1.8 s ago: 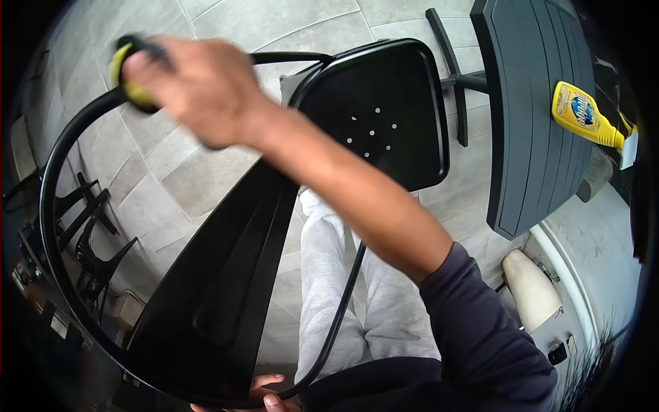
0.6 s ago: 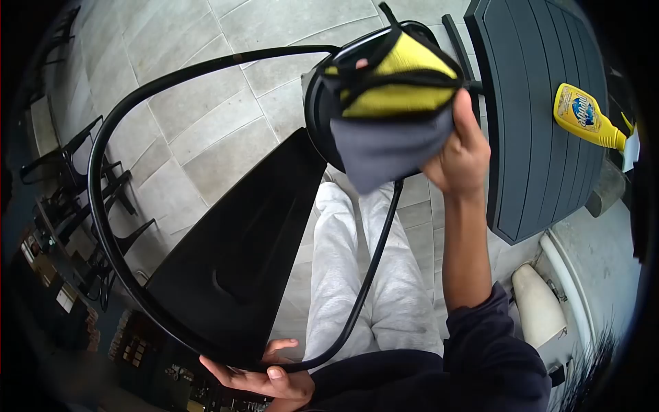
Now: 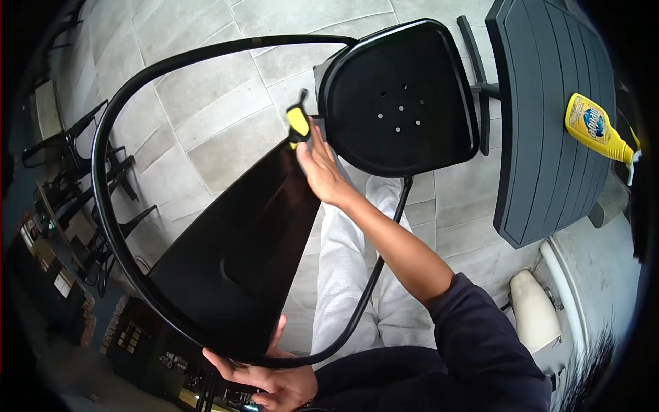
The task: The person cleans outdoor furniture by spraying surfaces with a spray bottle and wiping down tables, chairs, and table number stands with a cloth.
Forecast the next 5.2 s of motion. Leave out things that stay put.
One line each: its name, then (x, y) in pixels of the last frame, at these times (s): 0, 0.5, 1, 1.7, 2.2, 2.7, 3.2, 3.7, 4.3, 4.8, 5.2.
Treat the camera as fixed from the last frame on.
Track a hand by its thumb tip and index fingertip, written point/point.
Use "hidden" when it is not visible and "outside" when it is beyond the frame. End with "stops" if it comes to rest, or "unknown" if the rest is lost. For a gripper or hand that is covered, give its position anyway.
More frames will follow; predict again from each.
grey and yellow cloth: (303, 127) (231, 239) (291, 211) outside outside (238, 401) (226, 399) (315, 321) (327, 292) (352, 208) (372, 164)
left hand: (247, 387)/(202, 346) (239, 408)/(200, 353) (236, 404)/(203, 343) outside outside (221, 411)/outside outside/(213, 404) (292, 322)/(321, 313) (349, 295)/(330, 271) (369, 203)/(347, 192) (377, 156)/(367, 160)
right hand: (298, 148)/(304, 124) (212, 305)/(172, 252) (294, 238)/(291, 195) unknown

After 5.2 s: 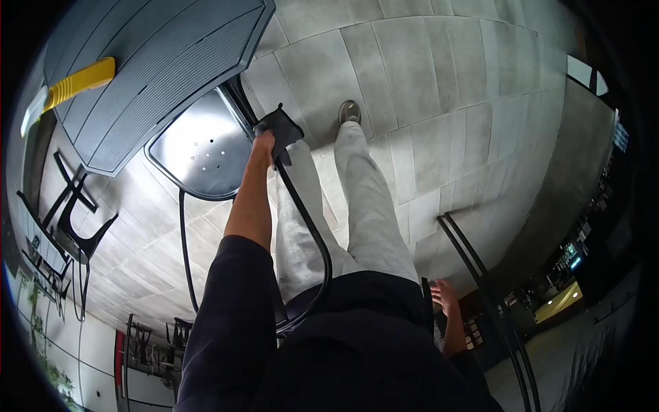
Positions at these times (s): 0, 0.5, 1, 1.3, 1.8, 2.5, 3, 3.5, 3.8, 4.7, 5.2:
grey and yellow cloth: (279, 132) (338, 246) (312, 328) (230, 342) (227, 332) (257, 366) (219, 292) (214, 239) (208, 200) (152, 319) (157, 323)
black metal chair: (221, 191) (221, 191) (221, 191) (221, 191) (221, 191) (221, 191) (220, 205) (210, 225) (202, 221) (170, 252) (156, 264)
left hand: (270, 131)/(277, 137) (340, 252)/(325, 241) (288, 335)/(288, 333) (237, 352)/(241, 340) (221, 341)/(220, 325) (254, 360)/(246, 346) (211, 295)/(213, 289) (206, 236)/(209, 236) (202, 199)/(209, 199) (151, 323)/(144, 315) (160, 333)/(154, 319)
right hand: (438, 278)/(435, 279) (432, 237)/(427, 229) (428, 212)/(422, 202) (360, 233)/(362, 209) (322, 216)/(331, 186) (263, 382)/(265, 373) (252, 313)/(251, 292) (262, 324)/(248, 316) (264, 325)/(243, 320) (194, 297)/(182, 291) (123, 258)/(130, 219)

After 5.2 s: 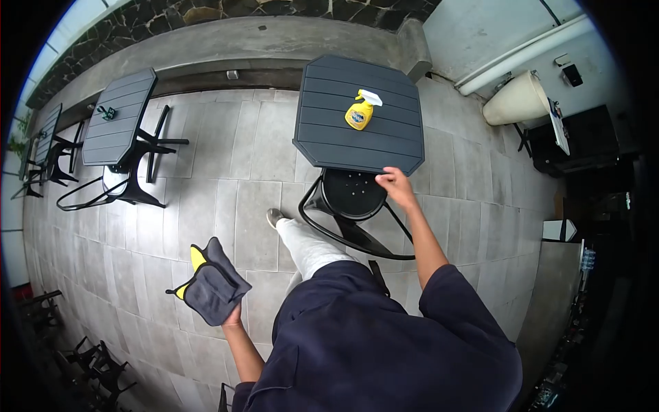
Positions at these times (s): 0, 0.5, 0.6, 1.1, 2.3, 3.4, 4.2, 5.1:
grey and yellow cloth: (211, 283) (195, 277) (203, 276) (219, 289) (170, 271) (105, 177) (102, 168) (98, 153)
black metal chair: (352, 209) (355, 207) (357, 205) (363, 200) (317, 173) hidden hidden hidden
yellow spray bottle: (361, 111) (361, 111) (361, 111) (361, 111) (292, 122) (153, 73) (146, 81) (151, 56)
left hand: (202, 295)/(210, 278) (186, 287)/(193, 270) (193, 286)/(200, 269) (208, 297)/(215, 278) (165, 284)/(162, 261) (100, 184)/(101, 173) (98, 175)/(98, 167) (95, 161)/(97, 149)
right hand: (377, 180)/(382, 176) (419, 243)/(420, 242) (425, 234)/(427, 233) (435, 212)/(434, 214) (287, 119)/(293, 110) (146, 73)/(147, 70) (141, 93)/(139, 90) (150, 49)/(164, 49)

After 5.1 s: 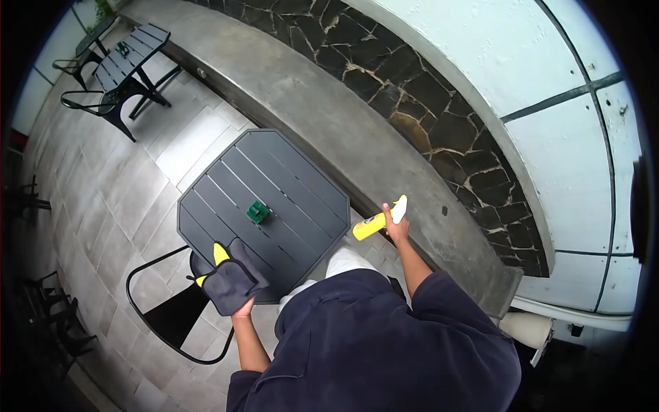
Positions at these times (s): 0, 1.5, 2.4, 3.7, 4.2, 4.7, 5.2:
grey and yellow cloth: (230, 278) (316, 204) (325, 221) (310, 202) (268, 169) (285, 173) (273, 258)
yellow spray bottle: (377, 221) (377, 166) stops
left hand: (220, 285)/(228, 270) (311, 224)/(296, 211) (331, 247)/(325, 248) (294, 283)/(279, 289) (232, 267)/(215, 273) (231, 268)/(215, 272) (224, 278)/(214, 275)
right hand: (382, 206)/(390, 217) (341, 157)/(336, 150) (351, 209)/(337, 210) (323, 218)/(312, 200) (264, 179)/(258, 159) (282, 181)/(279, 163) (272, 273)/(259, 263)

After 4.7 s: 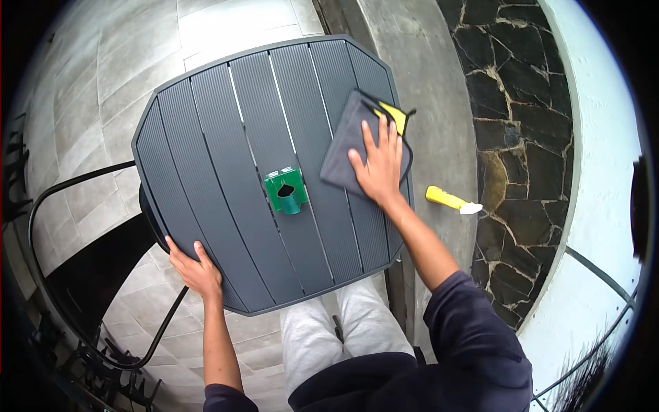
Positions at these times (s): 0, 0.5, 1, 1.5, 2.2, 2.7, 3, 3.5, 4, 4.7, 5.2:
grey and yellow cloth: (366, 144) (268, 259) (171, 116) (217, 258) (183, 153) (224, 244) (330, 246) (316, 195) (266, 101) outside hidden
green table number stand: (286, 191) (286, 191) (286, 191) (286, 191) (286, 191) (286, 191) (286, 191) (233, 202) (225, 275) outside outside
left hand: (194, 242)/(166, 236) (178, 256)/(163, 240) (172, 259)/(174, 238) (168, 262)/(183, 241) (182, 254)/(187, 247) (180, 256)/(186, 249) (183, 254)/(167, 251) (255, 206)/(223, 190) (241, 272)/(211, 267) outside unknown
right hand: (351, 153)/(366, 123) (256, 279)/(243, 257) (152, 120)/(156, 88) (205, 279)/(195, 255) (165, 164)/(165, 131) (209, 266)/(204, 238) (308, 262)/(325, 232) (286, 233)/(292, 187) (242, 116)/(248, 85) outside unknown

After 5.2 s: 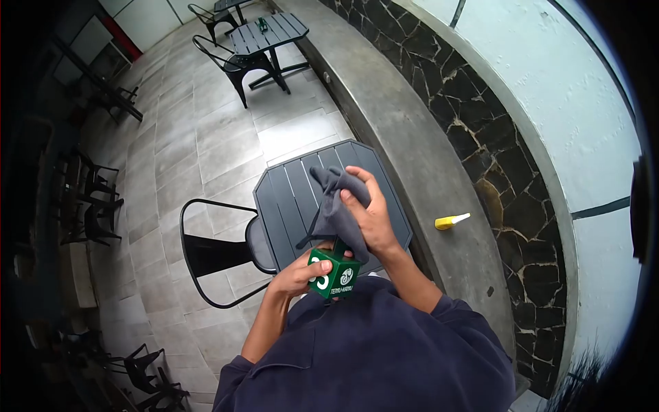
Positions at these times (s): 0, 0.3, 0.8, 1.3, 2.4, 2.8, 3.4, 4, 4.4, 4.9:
grey and yellow cloth: (338, 209) (422, 152) (365, 265) (368, 284) (342, 220) (316, 239) (426, 153) (339, 260) (371, 166) (304, 266)
green table number stand: (333, 271) (324, 264) (329, 261) (322, 257) (313, 240) (287, 255) (299, 248) (289, 258) (303, 266) (321, 288)
left hand: (331, 262)/(346, 254) (339, 270)/(329, 251) (337, 265)/(336, 236) (309, 239)/(323, 232) (321, 249)/(319, 230) (271, 257)/(291, 236) (275, 245)/(295, 232) (256, 232)/(282, 240) (280, 229)/(310, 249) (295, 246)/(319, 261)
right hand: (343, 191)/(348, 171) (443, 137)/(431, 125) (371, 268)/(352, 250) (380, 292)/(359, 275) (361, 212)/(364, 180) (317, 237)/(316, 217) (435, 156)/(435, 128) (358, 260)/(339, 248) (379, 179)/(363, 150) (319, 263)/(306, 255)

